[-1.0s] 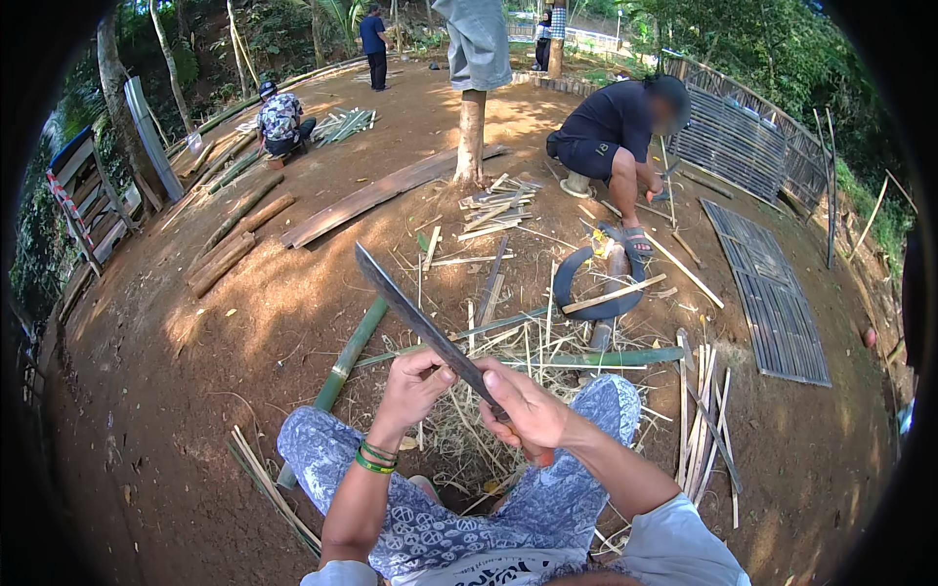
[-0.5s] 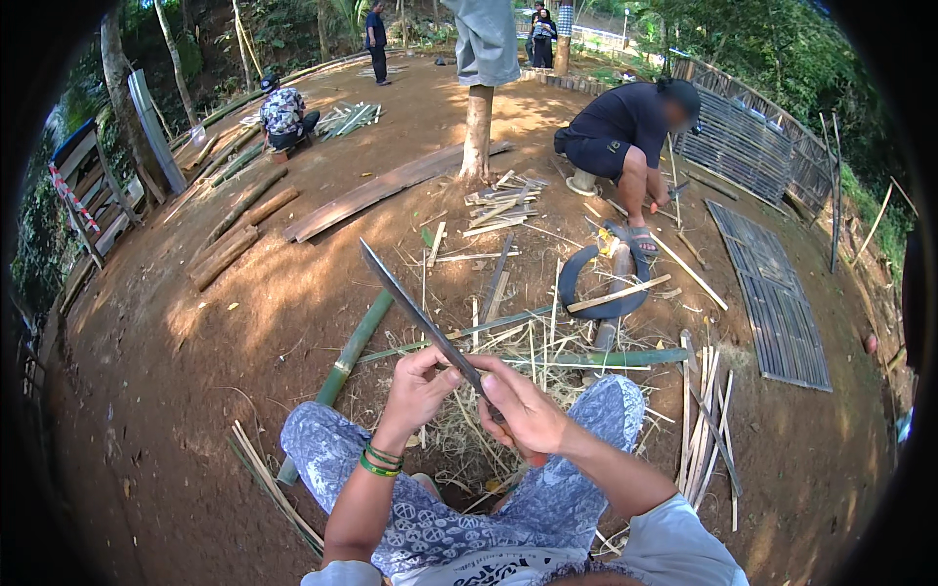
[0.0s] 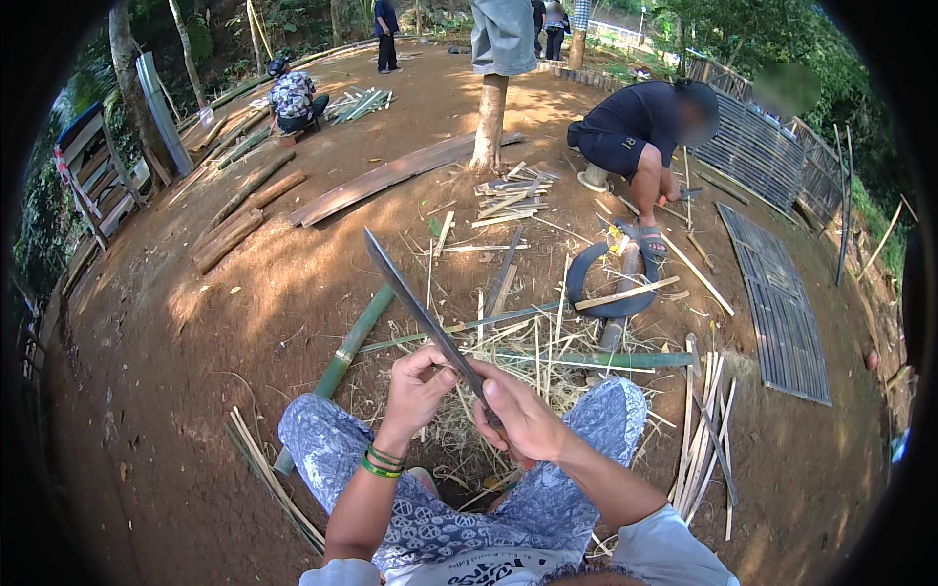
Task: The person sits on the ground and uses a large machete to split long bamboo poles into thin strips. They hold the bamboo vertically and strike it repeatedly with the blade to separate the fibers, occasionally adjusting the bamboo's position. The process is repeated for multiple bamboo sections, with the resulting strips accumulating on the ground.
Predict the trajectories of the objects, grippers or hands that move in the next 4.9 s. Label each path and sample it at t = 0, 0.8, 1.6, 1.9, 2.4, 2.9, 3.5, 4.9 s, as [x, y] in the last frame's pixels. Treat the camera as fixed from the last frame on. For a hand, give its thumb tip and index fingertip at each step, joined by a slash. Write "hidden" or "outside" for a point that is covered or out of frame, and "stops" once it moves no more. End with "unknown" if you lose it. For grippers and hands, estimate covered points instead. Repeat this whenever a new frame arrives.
machete with reddish handle: [447, 347] [444, 341] [445, 364] [424, 379] [416, 379] [416, 384] [415, 391] [415, 282]
long pale bamboo strip: [456, 384] [454, 372] [472, 386] [455, 403] [445, 412] [439, 409] [435, 413] [413, 394]
left hand: [456, 374]/[453, 372] [457, 381]/[465, 369] [464, 397]/[454, 369] [391, 380]/[433, 365] [383, 419]/[379, 373] [522, 469]/[500, 433] [518, 509]/[503, 456] outside
right hand: [485, 383]/[456, 364] [491, 385]/[457, 365] [483, 404]/[464, 378] [468, 417]/[451, 386] [457, 414]/[449, 380] [445, 453]/[441, 391] [442, 415]/[429, 391] [441, 314]/[441, 291]

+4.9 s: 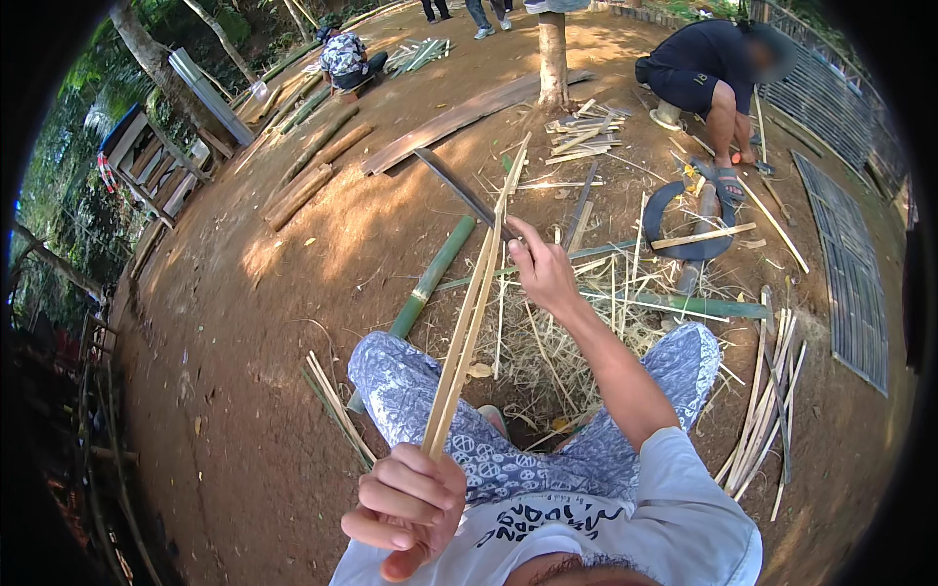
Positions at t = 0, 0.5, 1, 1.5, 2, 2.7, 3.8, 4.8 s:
machete with reddish handle: [484, 212] [513, 307] [507, 284] [505, 285] [496, 289] [491, 291] [488, 307] [579, 231]
long pale bamboo strip: [472, 315] [496, 284] [474, 251] [473, 254] [474, 252] [473, 262] [459, 275] [485, 338]
left hand: outside/[400, 538] [495, 304]/[485, 239] [415, 210]/[452, 230] [372, 252]/[420, 257] [373, 252]/[421, 257] [352, 267]/[403, 271] [347, 311]/[394, 299] [394, 396]/[444, 383]
right hand: [511, 244]/[511, 221] [509, 285]/[507, 283] [515, 289]/[505, 308] [514, 296]/[495, 313] [499, 301]/[491, 312] [499, 303]/[493, 324] [500, 322]/[500, 331] [554, 243]/[562, 255]

